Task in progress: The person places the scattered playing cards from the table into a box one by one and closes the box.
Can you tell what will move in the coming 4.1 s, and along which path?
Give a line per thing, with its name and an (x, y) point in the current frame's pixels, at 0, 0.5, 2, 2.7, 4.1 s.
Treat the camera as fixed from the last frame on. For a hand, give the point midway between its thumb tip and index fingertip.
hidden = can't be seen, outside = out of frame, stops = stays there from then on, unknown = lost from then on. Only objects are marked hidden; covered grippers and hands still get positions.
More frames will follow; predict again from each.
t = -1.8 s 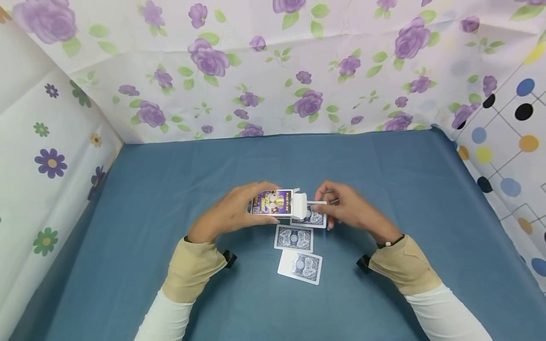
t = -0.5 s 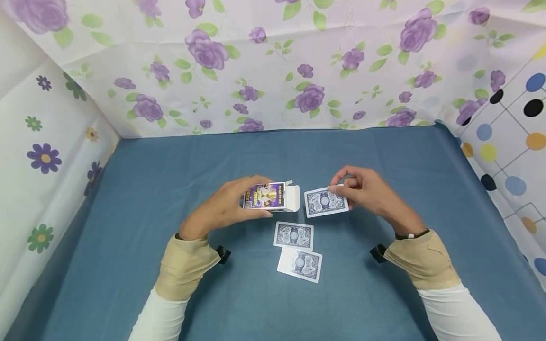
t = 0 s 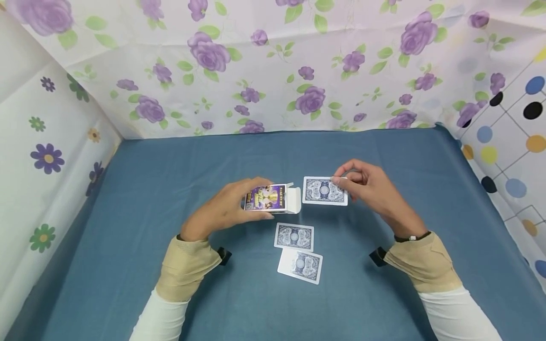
purple playing card box: (265, 198) (267, 198) (276, 203) (274, 202) (269, 197)
blue-backed playing card: (325, 190) (314, 195) (300, 205) (297, 203) hidden
left hand: (269, 200) (270, 201) (280, 205) (278, 204) (273, 199)
right hand: (330, 179) (320, 184) (311, 188) (307, 197) (297, 231)

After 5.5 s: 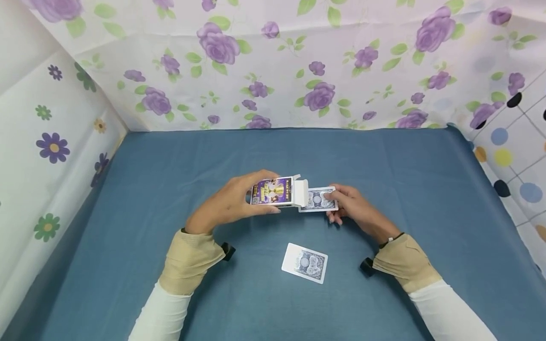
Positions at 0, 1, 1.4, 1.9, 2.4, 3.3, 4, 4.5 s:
purple playing card box: (272, 191) (272, 191) (272, 191) (273, 192) (274, 194) (280, 198) stops
blue-backed playing card: (318, 200) (330, 179) (322, 185) (318, 192) (315, 195) (312, 200) (308, 199) (307, 200)
left hand: (276, 194) (275, 194) (276, 194) (276, 194) (278, 196) (284, 200) stops
right hand: (319, 196) (335, 177) (328, 184) (323, 190) (319, 192) (317, 194) (320, 188) (318, 196)

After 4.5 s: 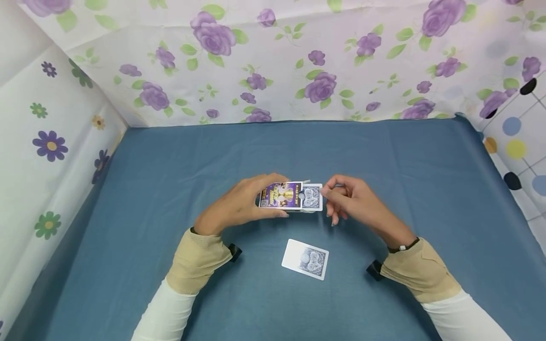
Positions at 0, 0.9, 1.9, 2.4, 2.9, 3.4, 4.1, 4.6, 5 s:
blue-backed playing card: (305, 259) (305, 259) (305, 259) (304, 260) (307, 264) (311, 233) (323, 211) (328, 195) (322, 199)
right hand: (318, 192) (314, 196) (311, 240) (309, 260) (310, 254) (314, 227) (326, 204) (330, 190) (323, 193)

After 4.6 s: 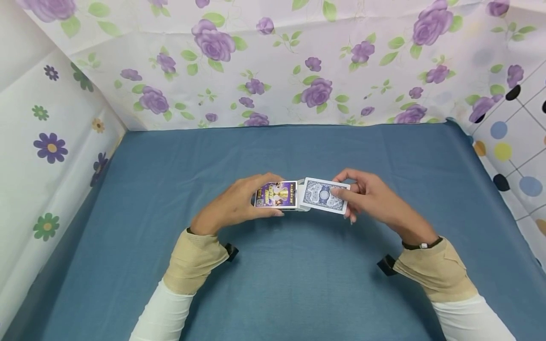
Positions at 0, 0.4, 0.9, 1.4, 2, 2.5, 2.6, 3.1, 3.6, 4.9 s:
purple playing card box: (276, 194) (276, 195) (278, 197) (280, 198) (285, 201) (289, 206) (289, 206) (291, 208) (292, 210) (286, 203)
blue-backed playing card: (325, 195) (319, 200) (318, 201) (319, 201) (313, 205) (315, 209) (315, 209) hidden hidden hidden
left hand: (280, 198) (281, 198) (283, 200) (285, 202) (289, 204) (293, 208) (293, 208) (295, 210) (296, 211) (290, 205)
right hand: (327, 190) (320, 194) (320, 193) (321, 191) (314, 194) (308, 198) (308, 199) (308, 202) (308, 204) (304, 201)

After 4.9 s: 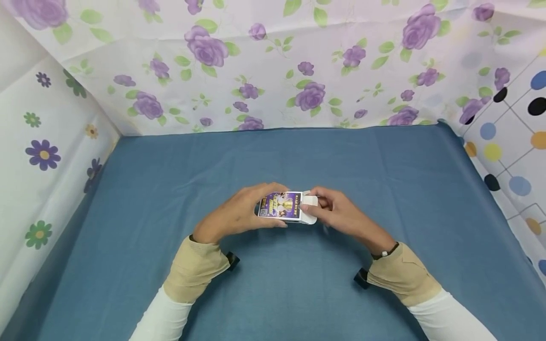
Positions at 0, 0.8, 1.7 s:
purple playing card box: (280, 206) (257, 202) (235, 211)
left hand: (284, 208) (261, 203) (239, 209)
right hand: (298, 203) (305, 198) (311, 196)

